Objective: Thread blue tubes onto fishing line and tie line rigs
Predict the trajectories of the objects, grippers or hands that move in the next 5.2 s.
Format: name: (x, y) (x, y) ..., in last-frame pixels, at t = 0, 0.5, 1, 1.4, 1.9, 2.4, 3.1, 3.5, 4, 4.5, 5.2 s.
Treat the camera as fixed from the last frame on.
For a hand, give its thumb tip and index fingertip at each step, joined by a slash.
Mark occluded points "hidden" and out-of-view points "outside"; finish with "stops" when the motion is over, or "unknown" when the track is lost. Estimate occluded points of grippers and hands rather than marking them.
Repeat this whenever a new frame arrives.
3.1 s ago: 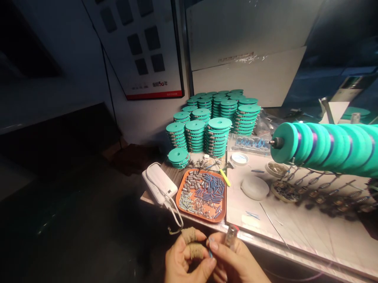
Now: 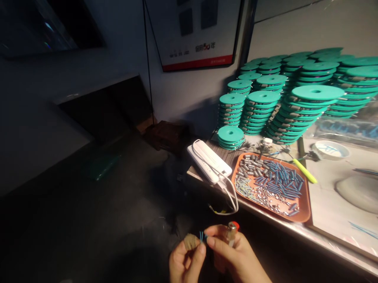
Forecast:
clear lighter with red button: (232, 233) (231, 235) (232, 233) (230, 234) (229, 229) (213, 248) stops
bunch of thin blue tubes: (203, 237) (201, 237) (200, 237) (200, 236) (202, 240) (204, 250) (205, 251) (205, 252) (207, 257) (208, 259) (205, 255)
right hand: (206, 237)/(203, 239) (205, 235)/(204, 245) (205, 239)/(205, 236) (201, 240)/(207, 246) (212, 228)/(211, 240) (209, 230)/(218, 260) (208, 232)/(222, 266) (210, 229)/(223, 260) (207, 233)/(225, 263) (208, 231)/(220, 258) (211, 233)/(218, 259)

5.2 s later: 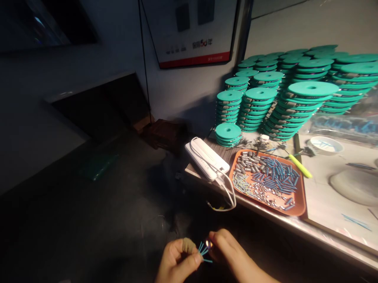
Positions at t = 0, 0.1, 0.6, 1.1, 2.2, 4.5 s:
clear lighter with red button: (211, 246) (213, 238) (222, 250) (222, 251) (230, 227) hidden
bunch of thin blue tubes: (204, 252) (203, 250) (213, 276) outside (212, 233) hidden
left hand: (201, 252)/(192, 266) (200, 252)/(192, 268) (214, 271)/(216, 276) (216, 278)/(213, 276) (219, 243)/(222, 248) unknown
right hand: (209, 229)/(216, 255) (211, 222)/(218, 252) (214, 273)/(216, 272) outside/(210, 280) (211, 235)/(217, 240) unknown

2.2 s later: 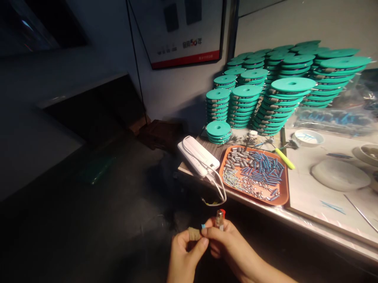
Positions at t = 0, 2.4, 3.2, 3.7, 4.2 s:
clear lighter with red button: (220, 221) hidden (212, 217) (200, 223) (201, 225)
bunch of thin blue tubes: (204, 228) hidden (190, 220) (180, 226) (179, 228)

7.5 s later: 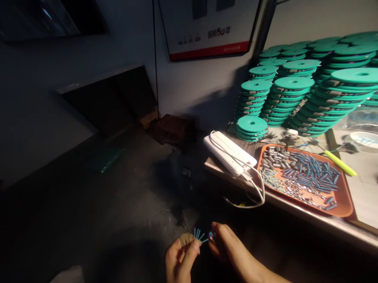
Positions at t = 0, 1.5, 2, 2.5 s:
clear lighter with red button: (213, 236) (213, 238) (212, 238) (202, 241)
bunch of thin blue tubes: (200, 236) (208, 244) hidden hidden
left hand: (198, 239)/(197, 253) (205, 248)/(205, 266) unknown
right hand: (210, 218)/(217, 246) (209, 221)/(217, 250) (209, 221)/(216, 241) (197, 225)/(210, 246)

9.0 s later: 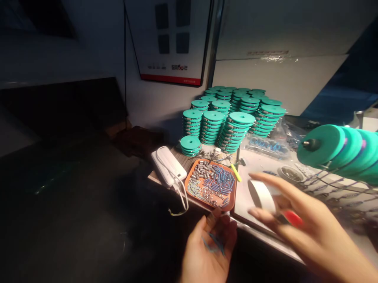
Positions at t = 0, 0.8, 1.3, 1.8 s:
clear lighter with red button: (291, 217) (242, 143) (253, 206) (266, 211)
bunch of thin blue tubes: (215, 244) (213, 201) (212, 192) (238, 184)
small round white dish: (262, 197) (256, 161) (254, 148) (254, 148)
left hand: (208, 215)/(217, 210) (208, 181)/(217, 176) (207, 176)/(217, 171) (237, 168)/(247, 166)
right hand: (253, 203)/(247, 177) (255, 147)/(251, 146) (264, 200)/(246, 188) (280, 211)/(265, 208)

